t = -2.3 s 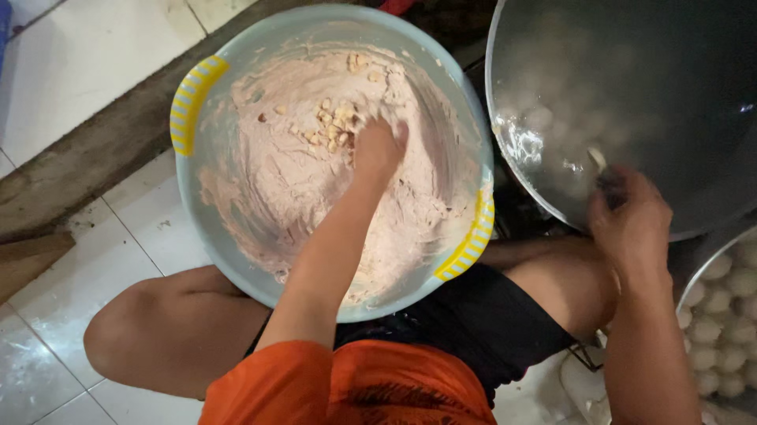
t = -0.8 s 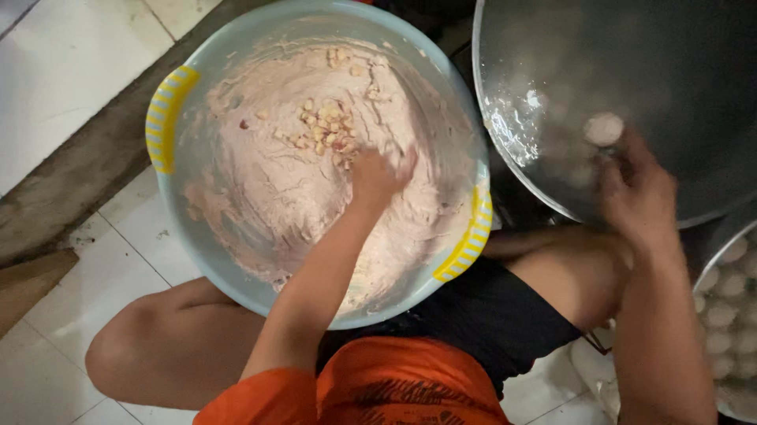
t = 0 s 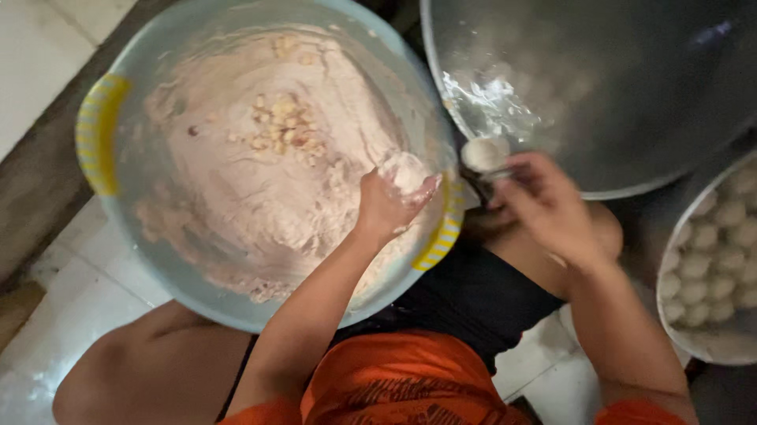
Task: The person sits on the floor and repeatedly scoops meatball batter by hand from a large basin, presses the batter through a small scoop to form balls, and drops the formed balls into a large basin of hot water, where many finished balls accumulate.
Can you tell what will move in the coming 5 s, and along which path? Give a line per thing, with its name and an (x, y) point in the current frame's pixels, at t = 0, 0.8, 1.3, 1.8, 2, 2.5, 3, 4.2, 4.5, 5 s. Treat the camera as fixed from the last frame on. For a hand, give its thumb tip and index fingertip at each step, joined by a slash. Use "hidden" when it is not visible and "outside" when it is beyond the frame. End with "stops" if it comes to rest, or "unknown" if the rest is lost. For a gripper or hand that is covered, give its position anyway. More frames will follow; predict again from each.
small round scoop: (485, 157) (473, 188) (592, 117) (478, 171) (444, 191) (435, 205) (599, 104) (572, 116) (568, 122) (567, 132)
pale meatball: (408, 175) (472, 177) hidden hidden hidden hidden hidden hidden hidden hidden
pale meatball: hidden hidden hidden (404, 193) (415, 204) (433, 197) hidden hidden hidden hidden
left hand: (428, 182)/(421, 176) (410, 198)/(394, 192) (367, 107)/(345, 117) (426, 198)/(416, 197) (438, 204)/(425, 193) (416, 220)/(398, 196) (300, 132)/(289, 128) (354, 244)/(342, 235) (394, 229)/(371, 222) (374, 235)/(371, 236)
right hand: (504, 187)/(504, 165) (487, 201)/(473, 171) (587, 145)/(602, 120) (499, 197)/(494, 178) (463, 225)/(460, 179) (448, 220)/(432, 196) (598, 140)/(605, 103) (572, 150)/(583, 132) (575, 148)/(584, 140) (580, 154)/(589, 138)

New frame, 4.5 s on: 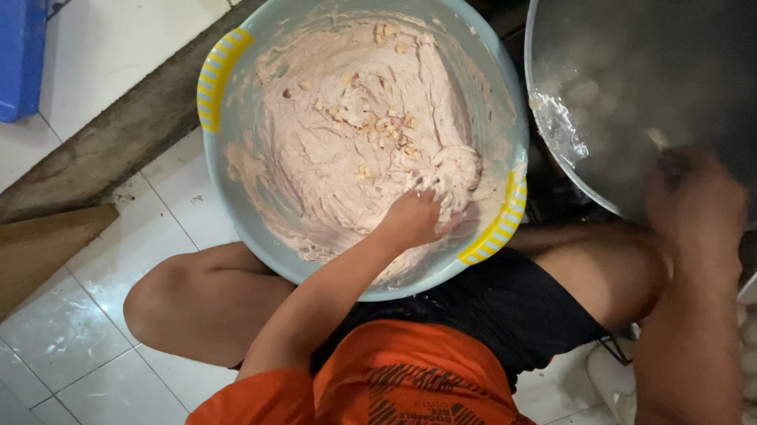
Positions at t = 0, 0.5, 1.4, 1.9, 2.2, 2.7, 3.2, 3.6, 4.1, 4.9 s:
small round scoop: (659, 142) (655, 152) (473, 226) (496, 227) (673, 143) (676, 143) (624, 162) (517, 203) (494, 214) (494, 226)
pale meatball: hidden hidden (456, 231) (490, 220) (669, 133) hidden hidden hidden hidden hidden
pale meatball: hidden hidden hidden hidden hidden hidden (430, 217) (435, 221) (435, 222) (488, 220)
left hand: (457, 218)/(435, 208) (435, 222)/(429, 225) (463, 233)/(461, 211) (450, 236)/(422, 227) (455, 231)/(441, 226) (426, 255)/(411, 243) (443, 236)/(439, 213) (461, 232)/(450, 217) (460, 228)/(457, 221) (443, 244)/(424, 232)
right hand: (661, 168)/(672, 162) (665, 175)/(677, 161) (490, 255)/(488, 209) (510, 244)/(497, 211) (679, 166)/(689, 139) (678, 182)/(699, 146) (618, 192)/(637, 177) (527, 229)/(530, 215) (510, 240)/(508, 205) (514, 241)/(499, 206)

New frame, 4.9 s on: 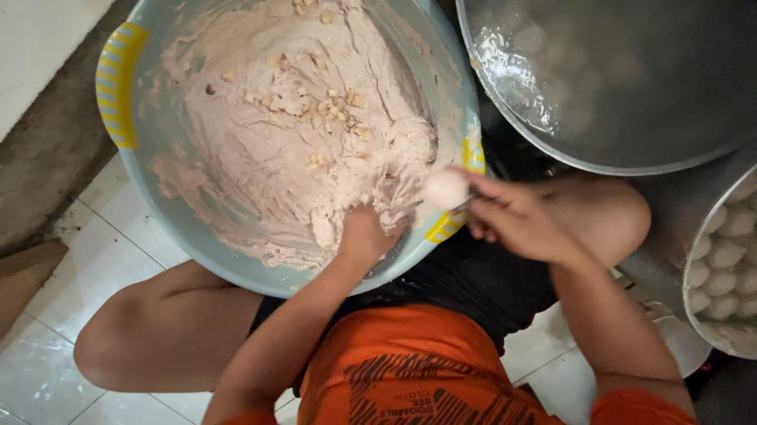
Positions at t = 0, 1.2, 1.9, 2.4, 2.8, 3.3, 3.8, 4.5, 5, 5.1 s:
small round scoop: (452, 194) (453, 182) (539, 123) (638, 59) (541, 111) (431, 193) (522, 136) (561, 98) (438, 184) (438, 191)
pale meatball: hidden (432, 191) (536, 110) hidden hidden hidden hidden hidden hidden hidden
pale meatball: hidden hidden hidden hidden hidden (426, 193) (518, 125) hidden hidden hidden
left hand: (408, 218)/(387, 209) (444, 192)/(435, 179) (400, 212)/(386, 209) (367, 170)/(356, 170) (422, 180)/(422, 178) (435, 203)/(428, 192) (405, 201)/(389, 195) (406, 147)/(408, 174) (438, 198)/(427, 179) (437, 192)/(421, 184)
right hand: (473, 207)/(453, 172) (474, 212)/(464, 172) (549, 141)/(536, 108) (629, 92)/(639, 70) (536, 139)/(560, 120) (450, 215)/(439, 168) (533, 154)/(524, 122) (566, 134)/(583, 120) (457, 209)/(453, 166) (453, 210)/(445, 168)

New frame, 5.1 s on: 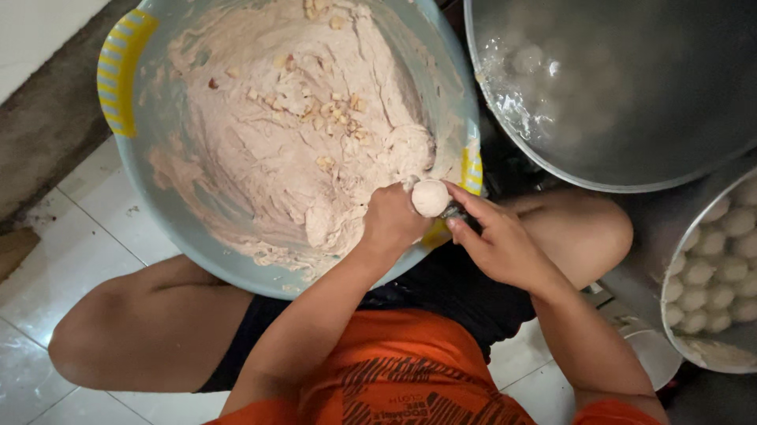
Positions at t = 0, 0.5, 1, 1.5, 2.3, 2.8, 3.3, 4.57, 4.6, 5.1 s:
small round scoop: (436, 202) (573, 119) (623, 94) (516, 152) (442, 210) (596, 101) (550, 139) (621, 91) (620, 93) (445, 193)
pale meatball: (429, 198) (569, 108) hidden hidden hidden hidden hidden hidden hidden hidden
pale meatball: hidden hidden hidden (404, 202) (437, 204) (592, 92) hidden hidden hidden hidden
left hand: (432, 204)/(417, 195) (379, 214)/(362, 213) (367, 202)/(342, 211) (425, 209)/(411, 200) (406, 214)/(383, 221) (383, 202)/(368, 208) (436, 196)/(426, 187) (403, 197)/(381, 200) (409, 200)/(385, 205) (438, 209)/(430, 192)
right hand: (450, 220)/(445, 180) (574, 145)/(573, 108) (614, 128)/(615, 110) (530, 186)/(535, 167) (461, 221)/(443, 196) (605, 118)/(604, 98) (549, 173)/(545, 160) (617, 123)/(628, 106) (617, 126)/(628, 109) (463, 220)/(457, 181)

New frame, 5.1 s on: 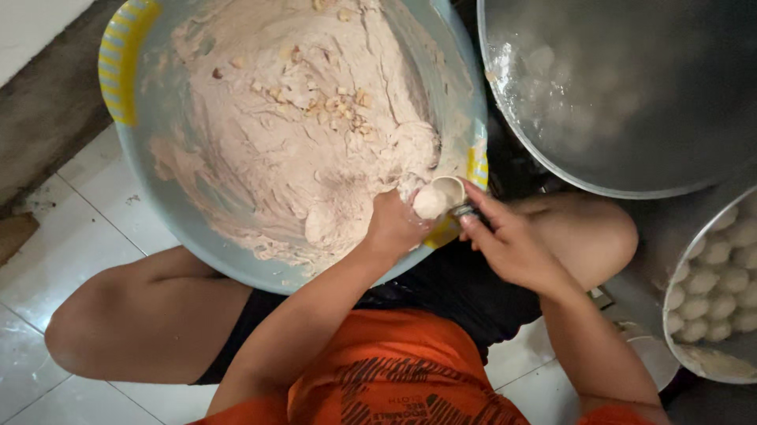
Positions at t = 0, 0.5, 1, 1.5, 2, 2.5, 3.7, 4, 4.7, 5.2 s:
small round scoop: (448, 194) (486, 178) (653, 73) (636, 84) (455, 185) (437, 201) (499, 161) (441, 192) (628, 87) (654, 84)
pale meatball: (429, 203) (484, 169) hidden hidden hidden hidden hidden hidden hidden hidden
pale meatball: hidden hidden hidden hidden (413, 196) (431, 194) hidden hidden hidden hidden
pale meatball: hidden hidden hidden hidden hidden hidden (406, 184) (430, 194) (625, 77) hidden
left hand: (440, 210)/(433, 192) (412, 210)/(400, 192) (273, 90)/(242, 82) (407, 202)/(374, 214) (428, 205)/(426, 190) (426, 213)/(411, 192) (426, 191)/(420, 188) (440, 206)/(433, 192) (401, 153)/(379, 157) (420, 171)/(417, 169)
right hand: (466, 222)/(461, 183) (499, 196)/(484, 170) (648, 105)/(660, 88) (623, 129)/(643, 104) (475, 213)/(467, 180) (455, 215)/(442, 183) (515, 190)/(506, 179) (459, 222)/(455, 177) (628, 113)/(631, 98) (623, 142)/(617, 137)

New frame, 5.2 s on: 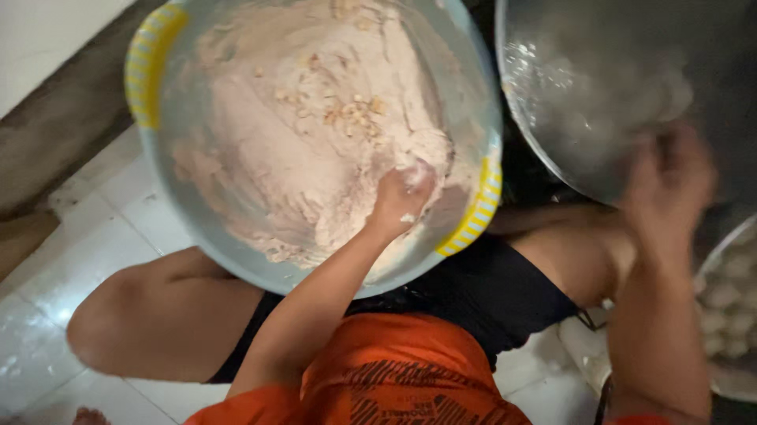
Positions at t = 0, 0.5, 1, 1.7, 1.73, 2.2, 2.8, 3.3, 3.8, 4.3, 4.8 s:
small round scoop: (672, 97) (455, 202) (595, 122) (537, 146) (516, 157) (456, 193) (595, 114) (516, 159) (456, 190) (561, 52) (476, 172)
pale meatball: hidden (450, 197) (595, 111) hidden hidden hidden hidden hidden hidden hidden hidden
pale meatball: hidden hidden hidden (431, 177) (433, 178) (452, 189) (592, 107) hidden hidden hidden hidden
pale meatball: hidden hidden hidden hidden hidden hidden hidden (439, 179) (450, 184) (545, 55) hidden
left hand: (431, 177)/(428, 175) (453, 217)/(440, 202) (403, 170)/(372, 179) (450, 186)/(444, 181) (451, 187)/(444, 180) (460, 210)/(440, 192) (417, 159)/(403, 164) (449, 189)/(451, 168) (455, 206)/(442, 184) (450, 184)/(445, 189) (468, 182)/(459, 176)
right hand: (638, 154)/(632, 148) (470, 224)/(461, 183) (599, 141)/(586, 113) (548, 181)/(551, 162) (534, 187)/(535, 166) (474, 211)/(460, 183) (608, 137)/(611, 103) (534, 190)/(535, 148) (473, 203)/(458, 172) (568, 76)/(579, 35) (493, 199)/(492, 158)

